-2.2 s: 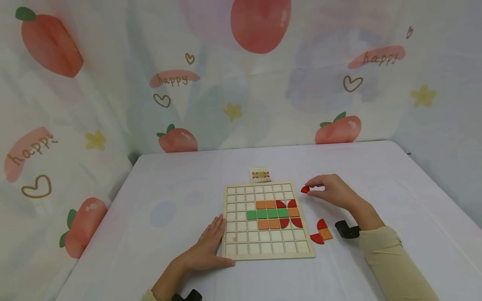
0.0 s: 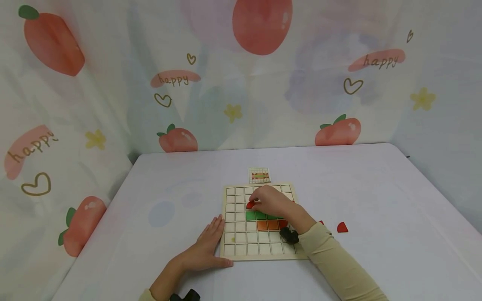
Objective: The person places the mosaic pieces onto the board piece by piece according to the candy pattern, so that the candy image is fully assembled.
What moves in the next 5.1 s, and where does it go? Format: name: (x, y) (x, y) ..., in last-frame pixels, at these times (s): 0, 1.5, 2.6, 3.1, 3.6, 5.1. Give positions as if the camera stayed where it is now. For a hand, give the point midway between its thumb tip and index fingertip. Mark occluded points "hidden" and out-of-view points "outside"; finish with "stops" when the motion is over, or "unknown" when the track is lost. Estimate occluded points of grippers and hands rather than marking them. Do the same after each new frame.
right hand: (258, 207) (258, 209) (258, 209) (260, 207) (268, 206) (315, 210)

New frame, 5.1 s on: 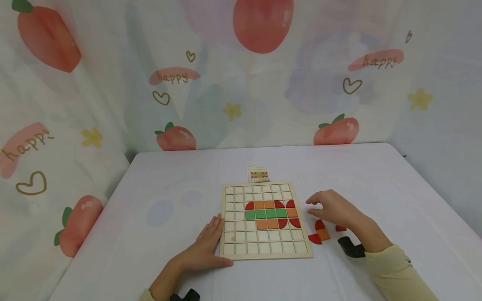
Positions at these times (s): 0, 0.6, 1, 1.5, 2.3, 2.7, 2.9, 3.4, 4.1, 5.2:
red quarter-circle mosaic piece: (340, 228) (340, 228) (340, 227) (340, 225) (337, 221) (334, 220) (334, 220) (327, 216) (302, 217) (273, 220)
right hand: (314, 209) (337, 218) (350, 222) (351, 228) (344, 225) (343, 223) (343, 222) (335, 221) (309, 221) (283, 223)

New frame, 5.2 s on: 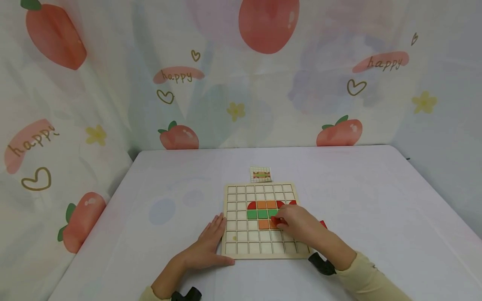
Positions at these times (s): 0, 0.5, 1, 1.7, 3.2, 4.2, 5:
red quarter-circle mosaic piece: (276, 220) (266, 221) (259, 223) (255, 224) stops
right hand: (285, 224) (274, 225) (268, 226) (263, 229) (262, 229) (264, 229) (295, 227)

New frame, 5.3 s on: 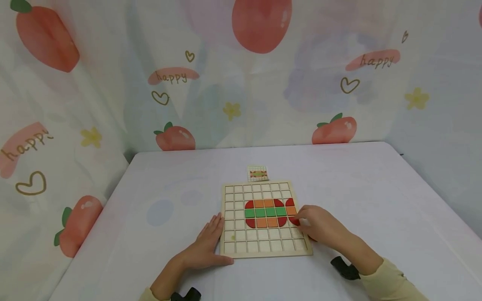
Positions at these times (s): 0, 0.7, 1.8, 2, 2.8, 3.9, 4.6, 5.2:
orange square mosaic piece: hidden hidden (325, 229) (325, 229) (305, 217) (274, 215) (261, 216) (252, 215)
right hand: (303, 225) (321, 228) (331, 231) (334, 232) (312, 220) (281, 220) (268, 220) (260, 218)

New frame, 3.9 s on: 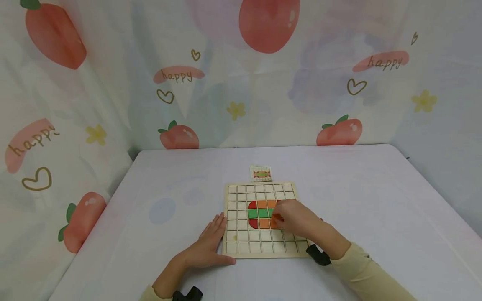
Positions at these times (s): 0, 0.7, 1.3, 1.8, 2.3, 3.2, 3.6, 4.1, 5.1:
orange square mosaic piece: (277, 217) (264, 217) (255, 215) (247, 214) (244, 215) stops
right hand: (284, 221) (270, 221) (263, 219) (255, 218) (253, 217) (250, 217) (251, 218) (267, 220) (293, 220)

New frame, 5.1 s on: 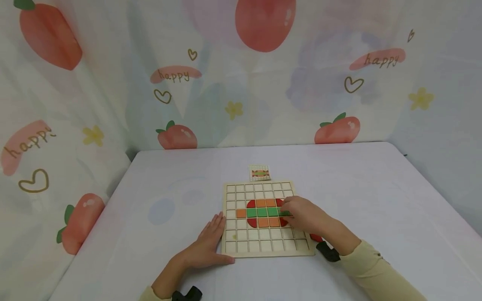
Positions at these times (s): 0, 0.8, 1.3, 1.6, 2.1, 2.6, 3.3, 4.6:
red quarter-circle mosaic piece: hidden hidden (319, 222) (319, 219) (317, 217) (317, 217) (318, 219) (280, 209)
right hand: (292, 218) (318, 221) (324, 224) (323, 223) (323, 221) (322, 222) (321, 221) (285, 212)

